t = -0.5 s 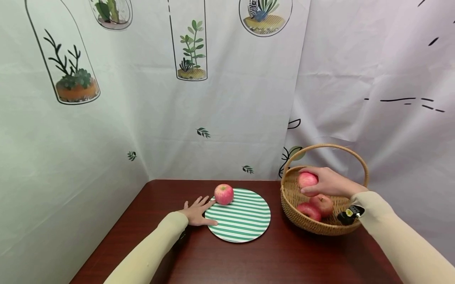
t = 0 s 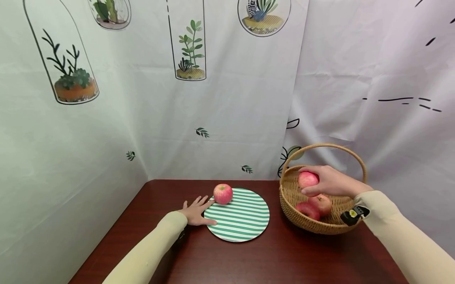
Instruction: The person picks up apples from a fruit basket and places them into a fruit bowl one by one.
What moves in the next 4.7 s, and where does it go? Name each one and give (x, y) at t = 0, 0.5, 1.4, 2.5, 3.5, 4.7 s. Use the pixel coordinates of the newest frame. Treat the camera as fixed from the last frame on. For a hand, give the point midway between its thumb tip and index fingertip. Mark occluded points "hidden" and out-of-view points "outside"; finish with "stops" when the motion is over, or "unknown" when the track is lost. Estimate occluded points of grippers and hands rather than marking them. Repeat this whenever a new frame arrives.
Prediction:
pink-red apple: (309, 183) (306, 184) (293, 185) (271, 181) (257, 179) (248, 182)
right hand: (298, 185) (294, 186) (283, 188) (259, 182) (246, 182) (239, 184)

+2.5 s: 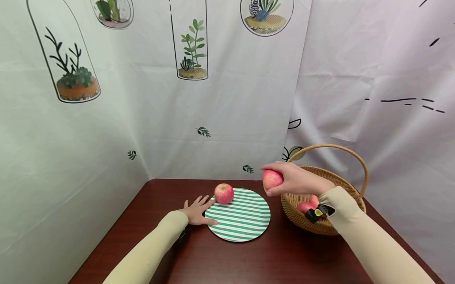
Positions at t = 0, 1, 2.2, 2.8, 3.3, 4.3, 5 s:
pink-red apple: (273, 181) (259, 179) (250, 182) (246, 187) (245, 188) stops
right hand: (261, 183) (248, 182) (240, 184) (237, 188) (235, 189) (239, 188) (241, 188)

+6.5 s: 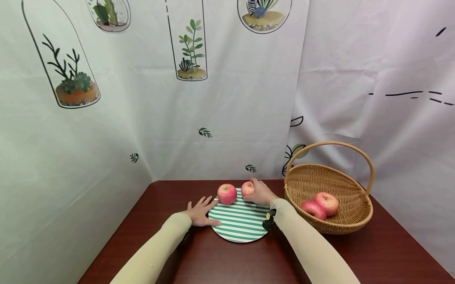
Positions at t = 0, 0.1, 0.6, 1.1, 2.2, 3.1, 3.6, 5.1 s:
right hand: (244, 190) (243, 191) (242, 192) (243, 190) (251, 188) (268, 192) (278, 193) (301, 192)

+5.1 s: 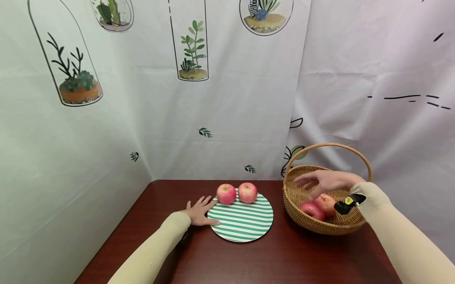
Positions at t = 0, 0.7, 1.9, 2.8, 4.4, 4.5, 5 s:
pink-red apple: (311, 211) (311, 211) (310, 210) (308, 210) (305, 207) stops
right hand: (300, 192) (304, 196) (304, 207) (300, 208) (295, 207) stops

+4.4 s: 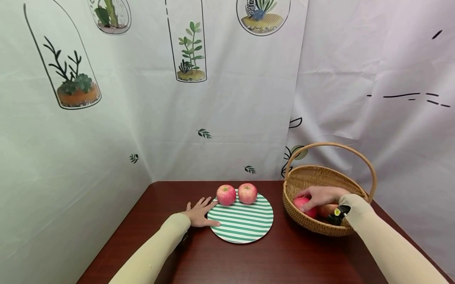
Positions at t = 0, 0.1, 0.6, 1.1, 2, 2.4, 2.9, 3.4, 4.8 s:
pink-red apple: (305, 207) (305, 207) (303, 205) (303, 203) (307, 197) (309, 195) (311, 193) (309, 192) (295, 194)
right hand: (295, 207) (295, 207) (293, 205) (295, 202) (299, 195) (301, 193) (301, 191) (300, 192) (286, 195)

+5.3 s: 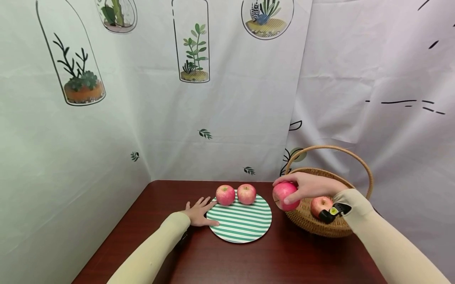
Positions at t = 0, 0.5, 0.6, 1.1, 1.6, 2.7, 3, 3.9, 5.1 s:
pink-red apple: (286, 196) (277, 197) (275, 197) (268, 199) (263, 200) (252, 202) (249, 203) (239, 206) (232, 211)
right hand: (277, 197) (268, 197) (266, 198) (258, 200) (253, 200) (246, 203) (242, 205) (234, 206) (228, 212)

